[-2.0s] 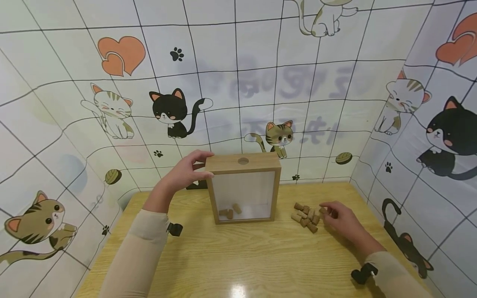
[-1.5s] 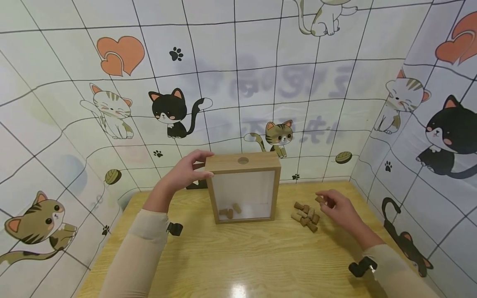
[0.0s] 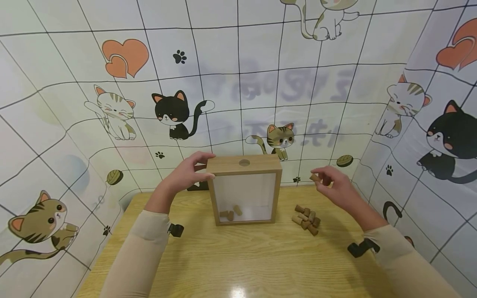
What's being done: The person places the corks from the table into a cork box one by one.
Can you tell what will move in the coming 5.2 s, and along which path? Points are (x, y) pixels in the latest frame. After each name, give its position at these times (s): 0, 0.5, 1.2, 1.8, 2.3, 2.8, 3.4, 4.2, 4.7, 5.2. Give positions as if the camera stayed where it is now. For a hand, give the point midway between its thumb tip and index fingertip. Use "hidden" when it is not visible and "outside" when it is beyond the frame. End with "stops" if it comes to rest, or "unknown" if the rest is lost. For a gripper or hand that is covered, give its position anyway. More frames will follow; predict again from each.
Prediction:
brown wine cork: (315, 178) (309, 167) (286, 154) (270, 153) (258, 154) (249, 158) (245, 162) (260, 207) stops
right hand: (318, 178) (311, 167) (289, 155) (274, 154) (262, 155) (254, 158) (249, 161) (255, 160) (286, 168) (307, 190)

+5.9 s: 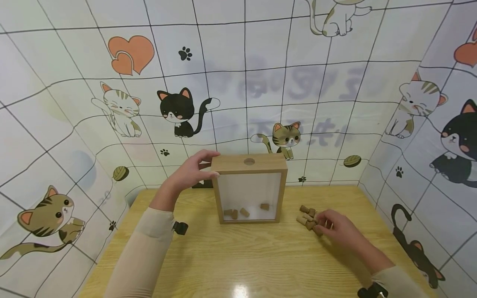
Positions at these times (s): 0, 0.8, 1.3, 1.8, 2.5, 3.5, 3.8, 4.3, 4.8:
brown wine cork: (318, 231) (318, 230) (318, 230) (317, 224) (312, 186) (270, 152) (259, 153) (251, 155) (246, 161)
right hand: (319, 223) (319, 233) (320, 231) (320, 226) (316, 186) (274, 152) (265, 154) (258, 155) (252, 157)

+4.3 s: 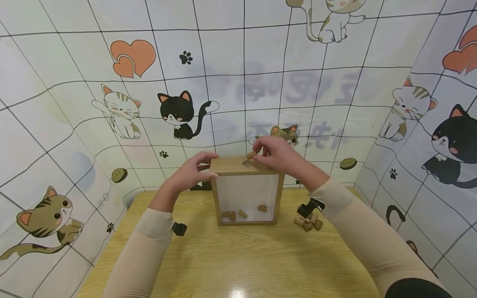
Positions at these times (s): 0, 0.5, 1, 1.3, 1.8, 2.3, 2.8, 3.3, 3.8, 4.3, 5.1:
brown wine cork: (251, 155) (246, 161) (237, 209) stops
brown wine cork: (318, 224) (318, 224) (318, 224) (318, 224) (318, 224) (318, 224) (318, 224) (319, 223) (319, 223) (320, 222) (313, 202)
right hand: (257, 156) (251, 159) (252, 160) (262, 158) (296, 165) (318, 191) (322, 215) (322, 224) (321, 225) (322, 221) (315, 202)

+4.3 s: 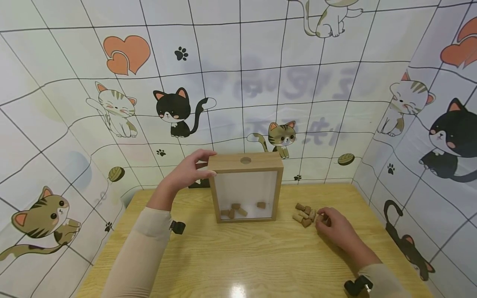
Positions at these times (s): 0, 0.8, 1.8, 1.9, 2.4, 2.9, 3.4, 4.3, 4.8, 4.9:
brown wine cork: (318, 219) (311, 198) (294, 161) (290, 159) (271, 153) (257, 152) (249, 153) (258, 215) stops
right hand: (320, 218) (313, 198) (297, 162) (292, 160) (271, 156) (257, 156) (250, 157) (247, 158) (257, 156) (265, 156)

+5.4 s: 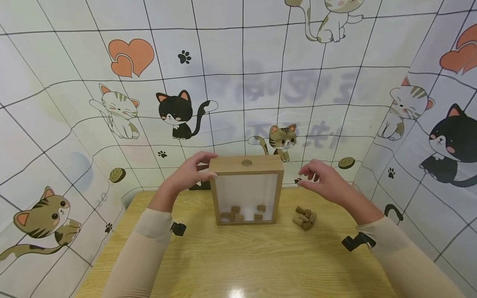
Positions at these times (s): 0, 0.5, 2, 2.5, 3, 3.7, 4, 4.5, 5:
brown wine cork: (307, 225) (307, 225) (308, 226) (307, 226) (305, 218) (308, 196) (308, 186) (303, 170) (293, 159)
right hand: (302, 180) (311, 201) (308, 230) (308, 229) (307, 220) (307, 197) (308, 187) (303, 171) (293, 160)

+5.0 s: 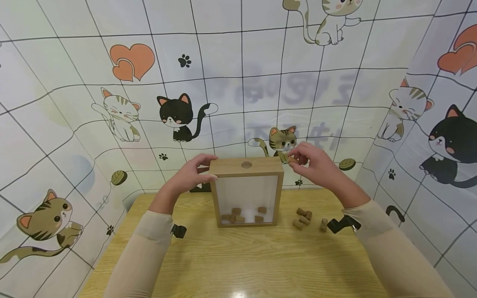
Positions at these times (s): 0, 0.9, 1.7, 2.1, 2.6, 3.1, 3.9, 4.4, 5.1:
brown wine cork: (292, 161) (262, 156) (248, 161) (243, 211) stops
right hand: (292, 162) (261, 158) (251, 159) (250, 160) (253, 161) (275, 162) (315, 183) (325, 201) (328, 217)

